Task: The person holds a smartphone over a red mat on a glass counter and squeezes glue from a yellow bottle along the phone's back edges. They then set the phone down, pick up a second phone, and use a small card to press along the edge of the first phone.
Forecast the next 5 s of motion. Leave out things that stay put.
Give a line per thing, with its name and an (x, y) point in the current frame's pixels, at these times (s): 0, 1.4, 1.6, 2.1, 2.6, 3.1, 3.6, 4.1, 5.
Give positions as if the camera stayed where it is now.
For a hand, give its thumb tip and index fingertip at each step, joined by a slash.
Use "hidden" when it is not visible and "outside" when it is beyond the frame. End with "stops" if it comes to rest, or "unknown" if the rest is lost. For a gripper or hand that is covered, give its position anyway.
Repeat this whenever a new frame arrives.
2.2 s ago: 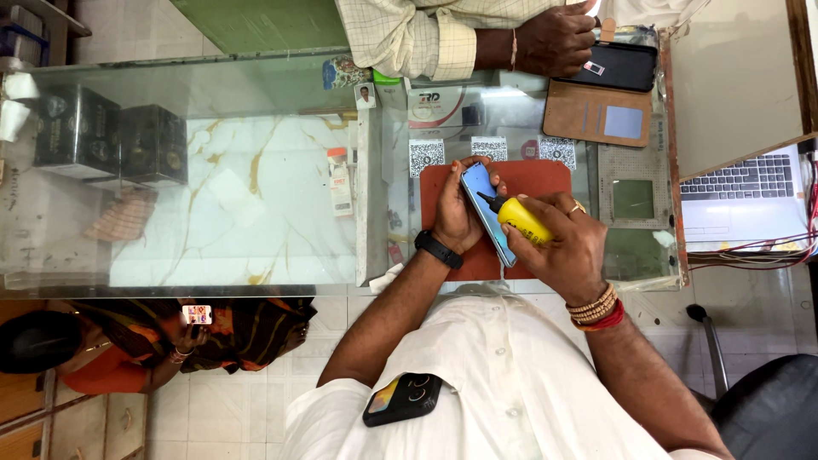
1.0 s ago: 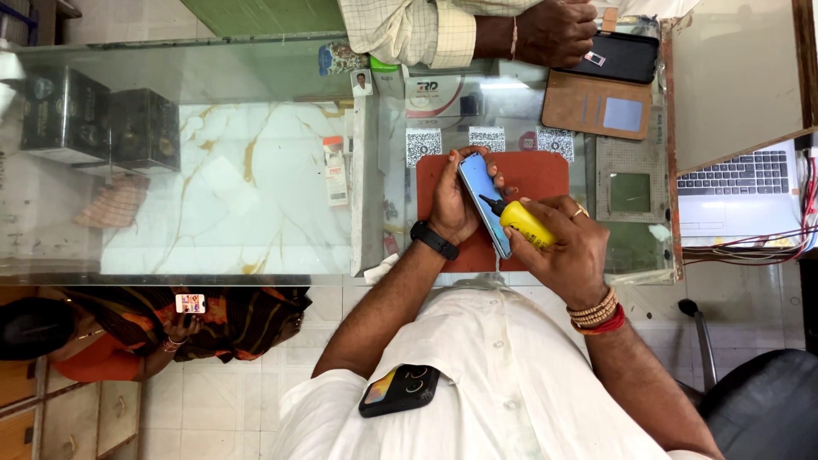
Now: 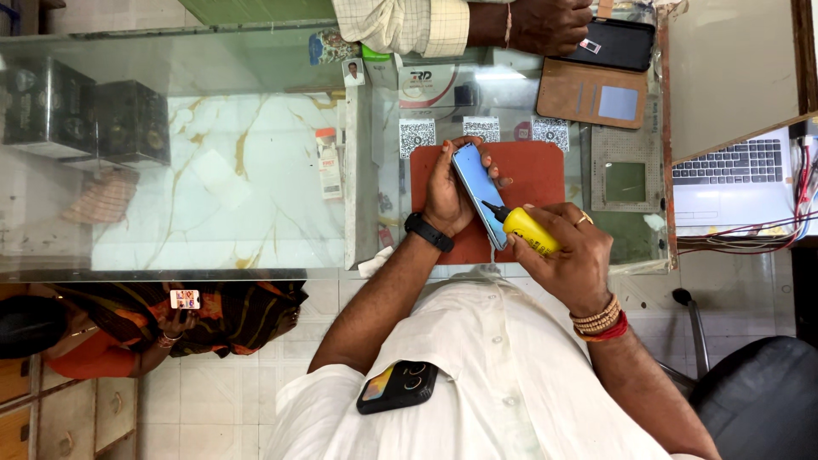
yellow glue bottle: (529, 230) (548, 207) (542, 203) (542, 203) (537, 195) (534, 186) (534, 186) (532, 186) (533, 200)
left hand: (444, 141)/(479, 141) (427, 148)/(467, 138) (429, 149)/(467, 137) (433, 149)/(469, 138) (437, 148)/(473, 138) (440, 148)/(477, 137) stops
right hand: (515, 235)/(528, 205) (533, 210)/(548, 186) (527, 205)/(544, 181) (527, 204)/(545, 181) (522, 195)/(539, 173) (518, 187)/(536, 164) (517, 186)/(536, 164) (516, 188)/(537, 162) (521, 201)/(540, 177)

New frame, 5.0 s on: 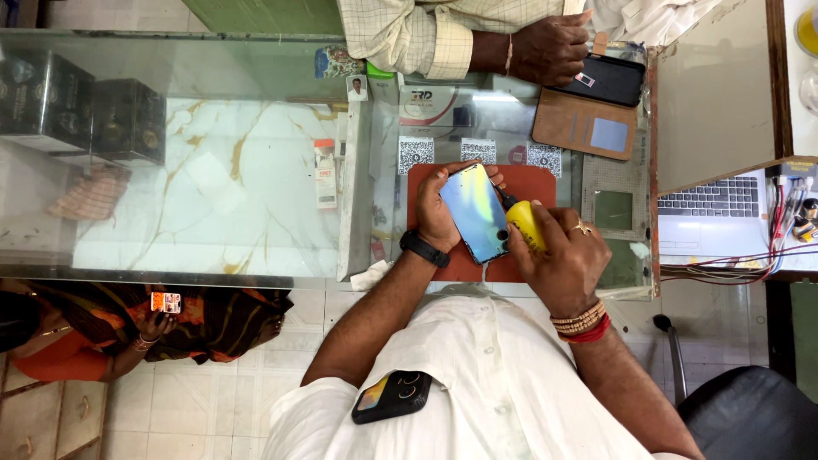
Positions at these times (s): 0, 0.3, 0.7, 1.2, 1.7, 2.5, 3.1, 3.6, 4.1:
light blue smartphone: (477, 212) (477, 212) (477, 211) (475, 212) (471, 213) (451, 225) (439, 216) (439, 216) hidden
yellow glue bottle: (525, 225) (524, 228) (524, 233) (529, 240) (560, 253) (573, 173) (561, 160) (561, 160) hidden
left hand: (441, 170)/(477, 162) (441, 170)/(477, 162) (440, 169)/(477, 161) (439, 169)/(476, 161) (440, 171)/(471, 162) (443, 206)/(434, 182) (400, 214)/(402, 192) (479, 236)/(488, 231) (525, 329)/(544, 330)
right hand: (513, 226)/(533, 203) (512, 230)/(530, 207) (514, 235)/(526, 212) (524, 245)/(521, 225) (550, 257)/(572, 232) (559, 180)/(590, 164) (542, 185)/(597, 170) (536, 415)/(549, 418) outside

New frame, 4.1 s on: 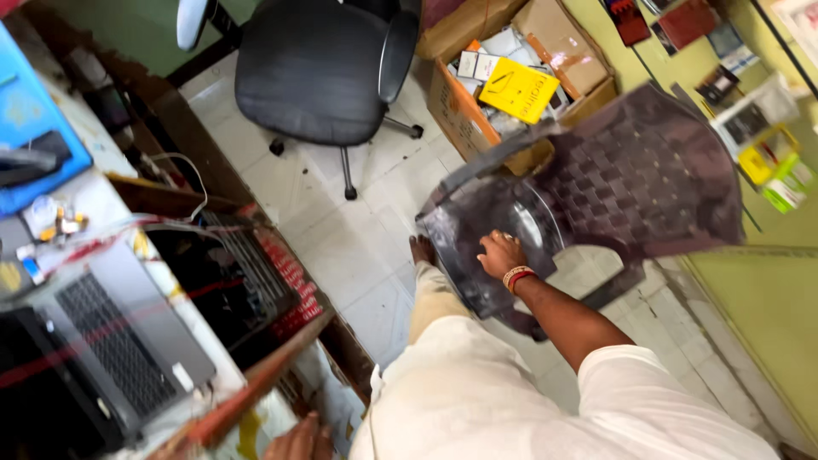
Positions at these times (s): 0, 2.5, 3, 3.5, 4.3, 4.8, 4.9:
black card with red print: hidden hidden hidden (530, 88) (291, 289) (287, 452) outside
right hand: (474, 255)/(477, 236) (485, 96)/(489, 90) (474, 75)/(479, 76) (530, 78)/(536, 75) (343, 295)/(340, 289) (330, 440)/(325, 442) (315, 440)/(313, 441)

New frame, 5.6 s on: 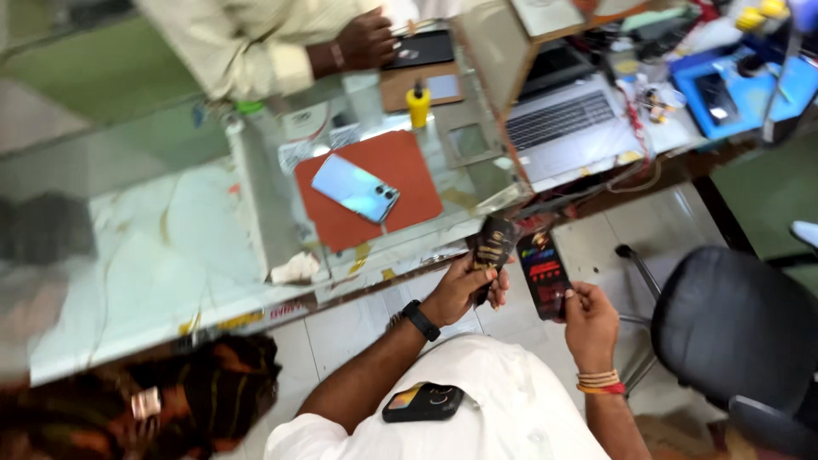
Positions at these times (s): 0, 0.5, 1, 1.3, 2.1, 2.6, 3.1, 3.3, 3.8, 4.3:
black card with red print: (544, 273) (490, 207) (482, 211) (480, 216) (501, 168) (396, 198) (384, 233) (362, 242) (382, 252) (441, 204)
black card with gold print: (491, 256) (402, 297) (290, 267) (296, 234) (289, 177) (287, 186) stops
left hand: (493, 272)/(508, 256) (395, 311)/(405, 285) (277, 266)/(259, 246) (289, 235)/(262, 209) (277, 178)/(255, 157) (401, 232)/(405, 235) (370, 227)/(361, 247) (345, 232)/(335, 248) (324, 220)/(316, 202) (342, 195)/(326, 147)
right hand: (570, 287)/(570, 281) (518, 219)/(518, 215) (496, 234)/(500, 230) (493, 239)/(497, 236) (509, 199)/(516, 194) (434, 205)/(427, 205) (407, 214)/(370, 193) (377, 246)/(356, 207) (384, 269)/(392, 246) (435, 218)/(436, 210)

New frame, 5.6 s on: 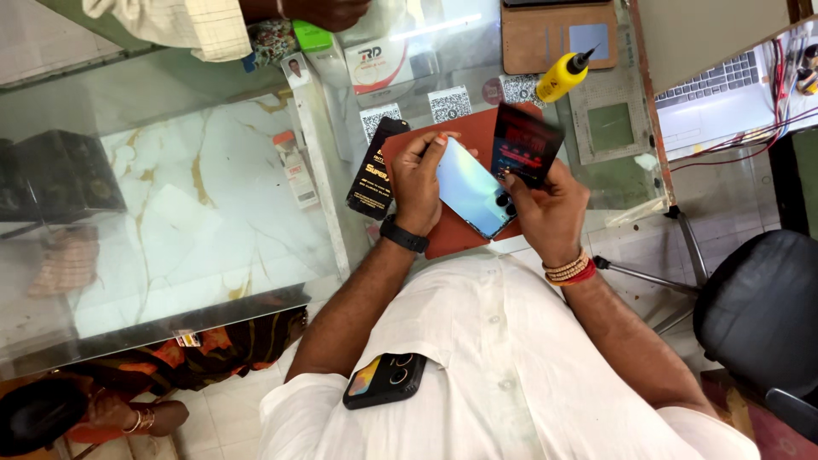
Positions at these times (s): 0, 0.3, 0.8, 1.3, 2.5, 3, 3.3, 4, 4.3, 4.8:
black card with red print: (525, 148) (517, 149) (513, 159) (514, 159) (505, 163) (486, 201) (490, 187) (465, 181) (472, 155) (514, 83)
left hand: (442, 138)/(457, 136) (444, 137)/(456, 136) (443, 138)/(456, 137) (443, 137)/(456, 136) (445, 137)/(457, 137) (445, 137)/(457, 137) (446, 138)/(458, 137) (425, 141)/(455, 138) (427, 139)/(454, 134) (446, 139)/(456, 137)
right hand: (511, 176)/(516, 162) (507, 176)/(516, 156) (506, 175)/(516, 171) (505, 175)/(516, 171) (500, 176)/(502, 172) (495, 184)/(495, 169) (490, 184)/(493, 170) (472, 171)/(477, 154) (472, 155)/(474, 145) (471, 147)/(481, 127)

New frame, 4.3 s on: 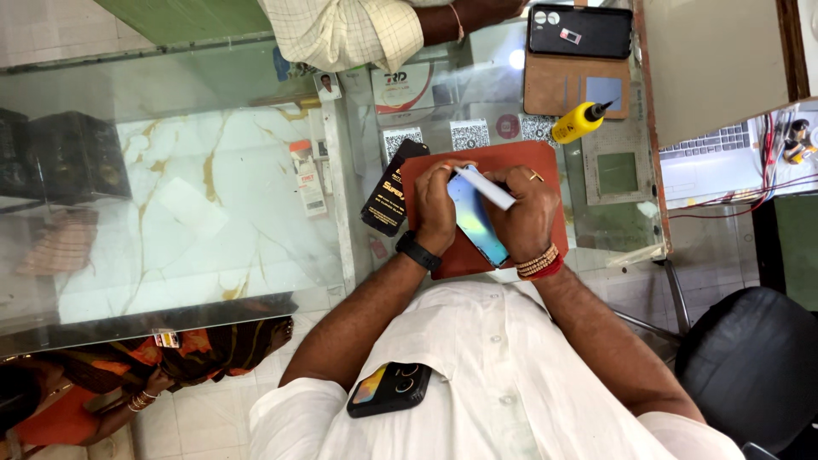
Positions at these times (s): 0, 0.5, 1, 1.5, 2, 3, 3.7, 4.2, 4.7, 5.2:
light blue smartphone: (478, 217) (486, 216) (489, 222) (486, 230) (478, 229) (474, 235) (480, 238) (484, 239) (489, 237) (499, 240)
black card with red print: (487, 187) (533, 126) (537, 139) (537, 150) (538, 146) (536, 147) (559, 158) (569, 186) (573, 192) (570, 220)
left hand: (445, 167)/(470, 165) (462, 169)/(471, 168) (464, 171)/(473, 171) (471, 176)/(479, 177) (469, 175)/(478, 179) (472, 181)/(480, 184) (450, 186)/(489, 184) (480, 191)/(510, 195) (494, 184)/(515, 202) (513, 197)/(526, 218)
right hand: (487, 186)/(490, 178) (487, 179)/(498, 162) (494, 195)/(501, 184) (497, 205)/(505, 191) (488, 197)/(499, 186) (490, 195)/(500, 184) (502, 193)/(512, 185) (514, 204)/(527, 195) (534, 209)/(539, 198) (533, 218)/(539, 204)

